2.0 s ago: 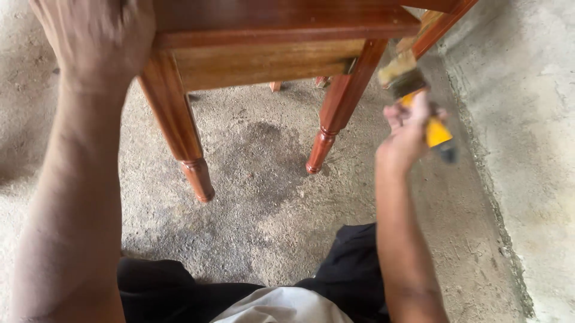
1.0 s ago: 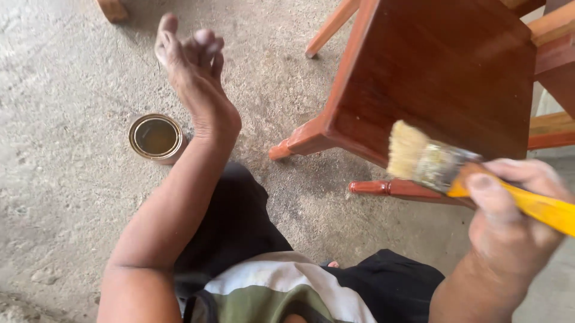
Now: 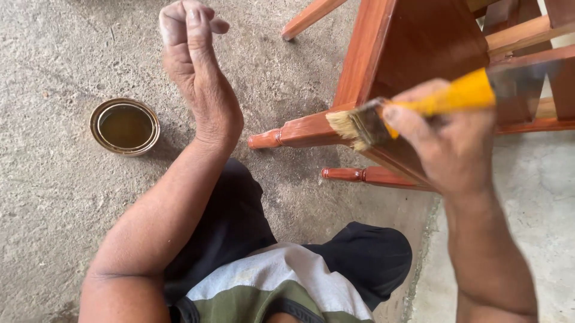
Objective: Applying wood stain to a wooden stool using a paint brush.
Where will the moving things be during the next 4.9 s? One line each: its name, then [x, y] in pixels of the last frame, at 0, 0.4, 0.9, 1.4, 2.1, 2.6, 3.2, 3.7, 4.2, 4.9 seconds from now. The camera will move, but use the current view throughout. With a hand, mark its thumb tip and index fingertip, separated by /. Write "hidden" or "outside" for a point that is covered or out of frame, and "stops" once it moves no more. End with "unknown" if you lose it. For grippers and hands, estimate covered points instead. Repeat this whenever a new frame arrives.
yellow-handled paint brush: [427, 106] [371, 43] [402, 198] [463, 230] [444, 245] [407, 231] [361, 217] [341, 227] [280, 240] [316, 222]
left hand: [192, 19]/[217, 31] [187, 12]/[202, 23] [199, 2]/[210, 11] [210, 8]/[211, 15] [254, 39]/[251, 38] [244, 29]/[235, 33] [249, 30]/[240, 33] outside outside [182, 151]/[157, 52]
right hand: [404, 104]/[407, 111] [354, 71]/[379, 72] [387, 194]/[389, 186] [419, 217]/[436, 210] [453, 238]/[453, 248] [396, 213]/[405, 212] [374, 198]/[377, 205] [332, 226]/[340, 226] [276, 240]/[283, 241] [309, 221]/[317, 221]

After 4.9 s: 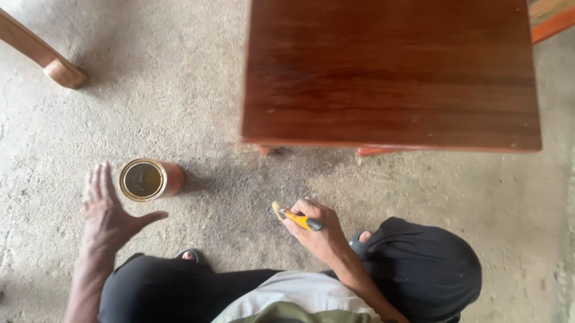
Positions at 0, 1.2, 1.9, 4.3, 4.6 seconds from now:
yellow-handled paint brush: [296, 217] [217, 225] [229, 238] [382, 116] [357, 131]
open tin can of wood stain: [148, 179] [196, 219] [224, 230] [122, 190] [122, 190]
left hand: [164, 214]/[101, 164] [211, 240]/[193, 191] [228, 251]/[223, 201] unknown
right hand: [286, 220]/[296, 215] [206, 222]/[215, 221] [230, 232]/[236, 230] [367, 108]/[368, 110] [366, 117]/[370, 121]

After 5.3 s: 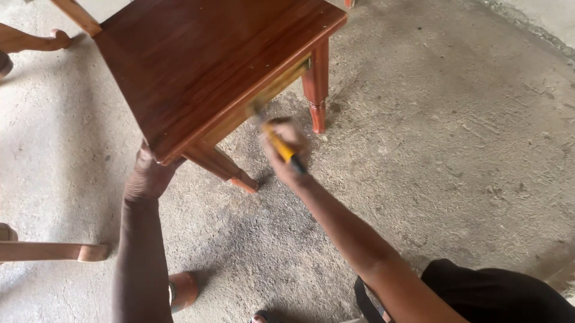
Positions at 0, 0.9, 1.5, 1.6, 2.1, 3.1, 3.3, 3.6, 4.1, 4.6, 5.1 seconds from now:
yellow-handled paint brush: [277, 141] [530, 145] [279, 141] [313, 123] [289, 131] [362, 96] [400, 89] [418, 110] [262, 119] [366, 111] [285, 101]
reddish-brown wooden chair: [216, 61] [296, 53] [288, 55] stops
left hand: [140, 152]/[157, 114] [372, 102]/[303, 110] [227, 258]/[221, 218] [201, 267]/[192, 225] [213, 293]/[203, 258] [226, 279]/[220, 251] [231, 278]/[223, 254] [225, 280]/[216, 255] [215, 291]/[207, 260] [211, 290]/[204, 255] [225, 311]/[222, 274]
right hand: [277, 124]/[280, 123] [523, 137]/[528, 135] [281, 137]/[288, 133] [303, 124]/[308, 121] [286, 128]/[295, 125] [358, 99]/[371, 98] [385, 90]/[395, 90] [401, 104]/[411, 110] [259, 122]/[267, 118] [348, 105]/[359, 113] [278, 110]/[282, 101]

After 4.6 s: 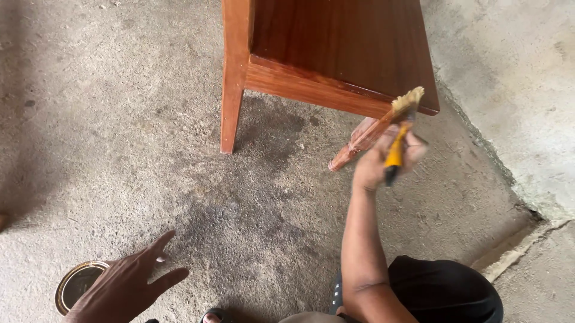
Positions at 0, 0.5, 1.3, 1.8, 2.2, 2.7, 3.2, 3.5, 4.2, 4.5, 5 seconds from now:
yellow-handled paint brush: [400, 135] [369, 102] [358, 91] [350, 105] [362, 112] [386, 137] [330, 118] [385, 123] [327, 131] [335, 126] [438, 148]
left hand: [187, 272]/[171, 230] [202, 298]/[188, 255] [207, 305]/[195, 254] [206, 300]/[195, 252] [210, 293]/[199, 246] [203, 292]/[190, 245] [206, 294]/[190, 246] [200, 293]/[187, 249] [199, 295]/[186, 250] [174, 297]/[173, 252] [196, 285]/[185, 245]
right hand: [388, 125]/[390, 134] [353, 107]/[364, 100] [352, 96]/[360, 95] [349, 106]/[358, 105] [352, 108]/[361, 110] [380, 133]/[388, 135] [324, 114]/[332, 115] [370, 119]/[376, 119] [334, 120]/[339, 123] [330, 124]/[337, 126] [433, 137]/[441, 145]

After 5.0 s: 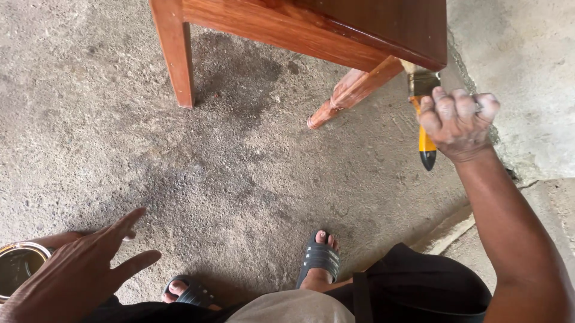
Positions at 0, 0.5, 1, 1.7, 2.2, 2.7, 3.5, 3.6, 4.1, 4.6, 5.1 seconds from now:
yellow-handled paint brush: [425, 112] [465, 124] [423, 101] [351, 68] [235, 51] outside outside outside outside [233, 42] outside
left hand: [152, 259]/[134, 213] [192, 238]/[174, 192] [186, 233]/[169, 190] [186, 225]/[161, 176] [180, 230]/[158, 172] [186, 229]/[166, 178] [182, 222]/[160, 173] [179, 221]/[162, 178] [170, 203]/[164, 210] [185, 222]/[175, 193] [187, 224]/[172, 187]
right hand: [422, 99]/[430, 110] [456, 112]/[458, 113] [434, 98]/[425, 91] [371, 71]/[360, 68] [238, 45]/[242, 40] outside outside outside outside [225, 36]/[234, 29] outside

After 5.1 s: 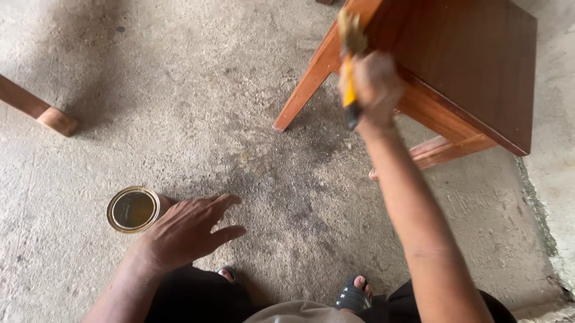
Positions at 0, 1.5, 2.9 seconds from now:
yellow-handled paint brush: [350, 70] [303, 112] [266, 116]
left hand: [244, 232]/[239, 198] outside outside/[189, 303]
right hand: [346, 58]/[355, 68] [292, 107]/[301, 111] [266, 114]/[272, 113]

